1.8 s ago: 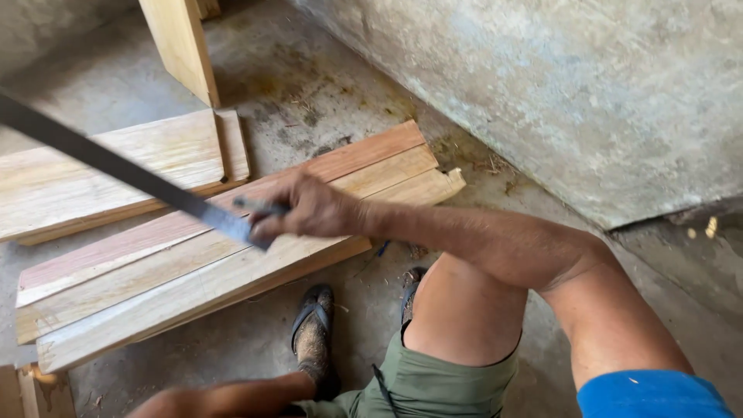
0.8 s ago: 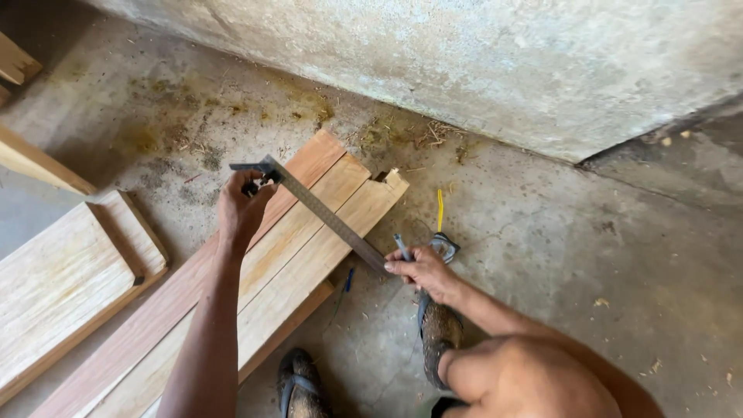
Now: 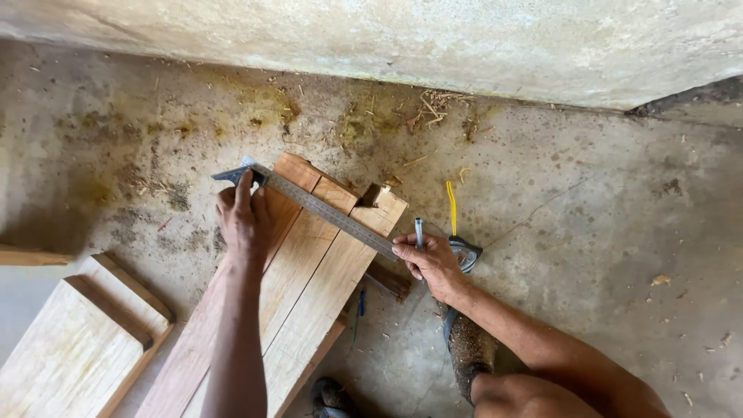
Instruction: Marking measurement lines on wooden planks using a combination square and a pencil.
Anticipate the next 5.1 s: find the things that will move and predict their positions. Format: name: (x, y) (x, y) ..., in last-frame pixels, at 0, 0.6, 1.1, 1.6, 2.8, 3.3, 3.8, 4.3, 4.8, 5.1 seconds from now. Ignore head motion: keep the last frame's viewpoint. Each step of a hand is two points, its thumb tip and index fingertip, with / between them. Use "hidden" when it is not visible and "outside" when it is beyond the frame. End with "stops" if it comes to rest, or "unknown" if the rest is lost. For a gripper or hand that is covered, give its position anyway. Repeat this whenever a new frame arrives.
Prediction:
light blue pencil: (419, 235) (419, 233) (420, 234) (419, 231) (335, 194) (352, 200) (348, 207) (347, 206) (370, 199) (438, 241)
left hand: (262, 189)/(250, 172) (269, 186)/(258, 170) (270, 186)/(259, 170) (291, 187)/(258, 169) (310, 207)/(252, 175) (310, 207)/(253, 175) (312, 206)/(253, 175) (313, 207)/(255, 176) (314, 207)/(256, 177) (278, 197)/(261, 182)
right hand: (397, 248)/(396, 245) (397, 246)/(394, 244) (398, 247)/(395, 244) (398, 246)/(396, 244) (318, 198)/(315, 191) (328, 201)/(328, 199) (330, 210)/(323, 201) (332, 210)/(323, 203) (345, 205)/(344, 202) (419, 239)/(420, 238)

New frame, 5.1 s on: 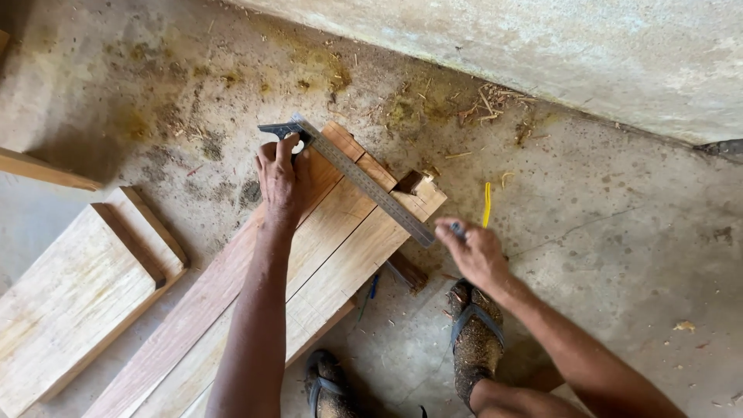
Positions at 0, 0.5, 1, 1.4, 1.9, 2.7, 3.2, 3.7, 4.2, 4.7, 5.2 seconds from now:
metal combination square: (353, 172) (322, 212) (321, 211) (321, 211) (322, 210) (324, 211) (323, 207) (323, 206) (321, 206) (323, 209) (331, 210)
light blue pencil: (457, 231) (420, 282) (421, 279) (422, 280) (423, 278) (425, 271) (427, 271) (429, 269) (427, 267) (435, 259) (431, 229)
left hand: (307, 156)/(294, 137) (277, 191)/(266, 175) (276, 191)/(266, 176) (278, 191)/(267, 176) (279, 191)/(269, 177) (281, 192)/(273, 179) (282, 190)/(272, 177) (282, 189)/(272, 177) (287, 189)/(272, 175) (318, 208)/(272, 176) (324, 209)/(277, 173)
right hand: (441, 225)/(440, 224) (398, 285)/(399, 278) (398, 281)/(398, 276) (399, 281)/(398, 276) (401, 280)/(400, 278) (396, 276)/(398, 268) (399, 273)/(396, 265) (402, 272)/(398, 265) (401, 271)/(397, 264) (407, 256)/(403, 250) (423, 222)/(415, 220)

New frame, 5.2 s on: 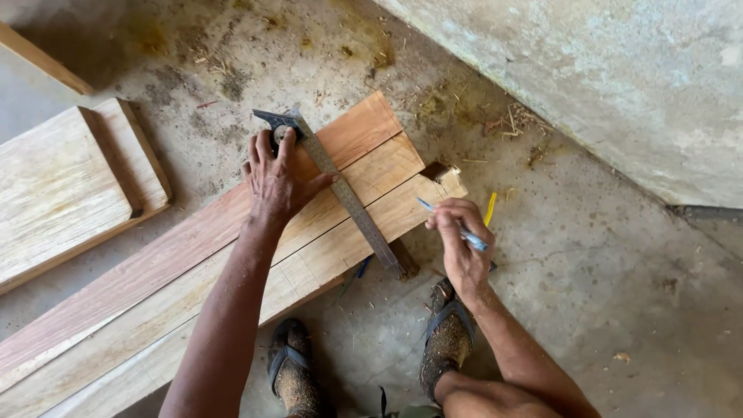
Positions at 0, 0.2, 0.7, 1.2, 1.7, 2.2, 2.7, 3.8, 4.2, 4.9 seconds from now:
metal combination square: (339, 183) (336, 181) (334, 180) (335, 179) (334, 177) (336, 179) (336, 176) (337, 179) (306, 201) (311, 195)
light blue pencil: (454, 225) (432, 219) (361, 187) (372, 190) (364, 194) (368, 197) (365, 185) (435, 238) (469, 281) (419, 226)
left hand: (332, 181)/(293, 131) (332, 180)/(290, 129) (331, 180)/(287, 129) (331, 179)/(287, 128) (332, 178)/(288, 127) (331, 178)/(288, 127) (332, 177)/(290, 125) (305, 160)/(283, 130) (257, 174)/(257, 163) (267, 171)/(266, 156)
right hand: (450, 217)/(437, 213) (413, 211)/(419, 203) (347, 186)/(345, 174) (354, 187)/(352, 178) (352, 189)/(350, 179) (353, 193)/(350, 183) (352, 184)/(354, 172) (416, 233)/(416, 227) (448, 274)/(446, 265) (391, 235)/(398, 245)

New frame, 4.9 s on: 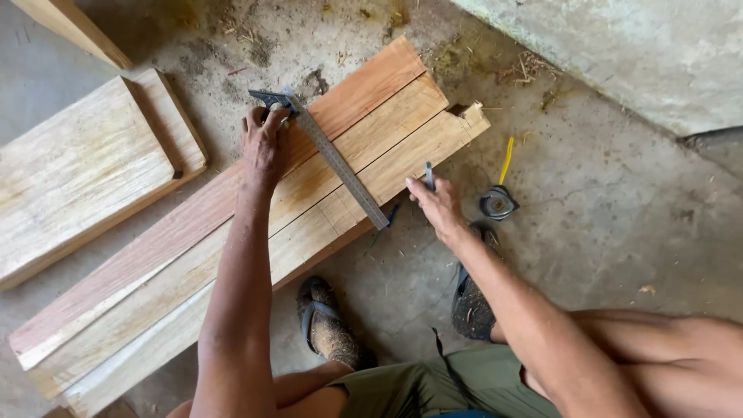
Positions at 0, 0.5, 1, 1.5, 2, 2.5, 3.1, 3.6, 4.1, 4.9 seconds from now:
metal combination square: (329, 151) (333, 138) (334, 137) (333, 137) (333, 136) (334, 138) (335, 141) (331, 146) (329, 142) (334, 138)
light blue pencil: (430, 178) (399, 205) (402, 203) (401, 201) (401, 202) (401, 202) (415, 173) (361, 147) (351, 142) (362, 148)
left hand: (288, 126)/(287, 112) (292, 114)/(290, 107) (293, 111)/(293, 104) (294, 111)/(293, 102) (292, 111)/(292, 103) (323, 129)/(295, 103) (335, 151)/(289, 103) (331, 155)/(286, 113) (332, 151)/(286, 110) (335, 148)/(287, 104)
right hand: (403, 187)/(409, 197) (381, 208)/(381, 209) (383, 205)/(380, 206) (384, 203)/(381, 206) (383, 204)/(380, 207) (383, 202)/(380, 206) (395, 177)/(405, 196) (345, 145)/(344, 137) (338, 140)/(335, 133) (347, 146)/(345, 136)

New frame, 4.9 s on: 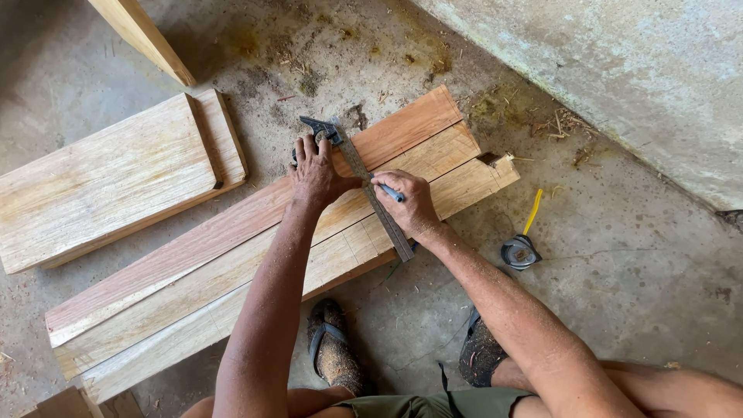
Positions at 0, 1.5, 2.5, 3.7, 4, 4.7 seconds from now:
metal combination square: (365, 178) (350, 196) (349, 193) stops
light blue pencil: (390, 192) (408, 265) (409, 254) (351, 157) (346, 154) (363, 182)
left hand: (364, 186)/(326, 142) (311, 169)/(312, 162) (313, 169)/(313, 161) (341, 193)/(305, 153) stops
right hand: (376, 188)/(375, 179) (392, 266)/(396, 270) (389, 259)/(390, 261) (333, 154)/(337, 155) (333, 156)/(328, 150) (350, 190)/(346, 183)

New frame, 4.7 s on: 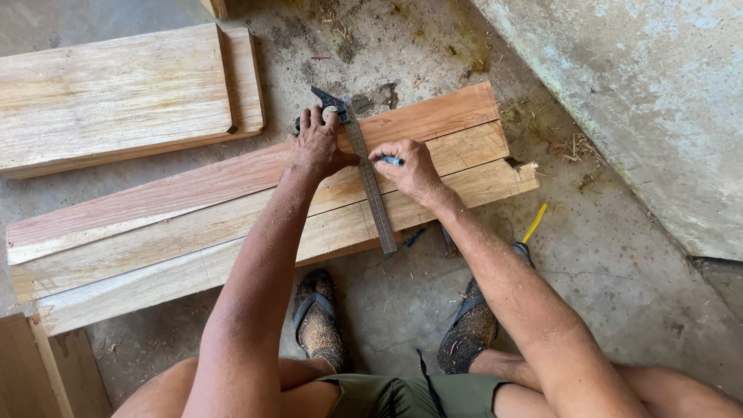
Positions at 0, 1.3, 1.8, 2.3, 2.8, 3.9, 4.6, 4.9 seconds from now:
metal combination square: (365, 165) (368, 162) (362, 170) (351, 171) stops
light blue pencil: (389, 160) (402, 199) (412, 217) (396, 243) stops
left hand: (362, 168)/(335, 117) (364, 167)/(336, 118) (330, 137)/(330, 127) (318, 139)/(322, 130) (317, 137)/(324, 128) (323, 134)/(322, 127) stops
right hand: (374, 165)/(371, 157) (388, 200)/(385, 192) (405, 215)/(407, 223) (374, 247)/(377, 249) stops

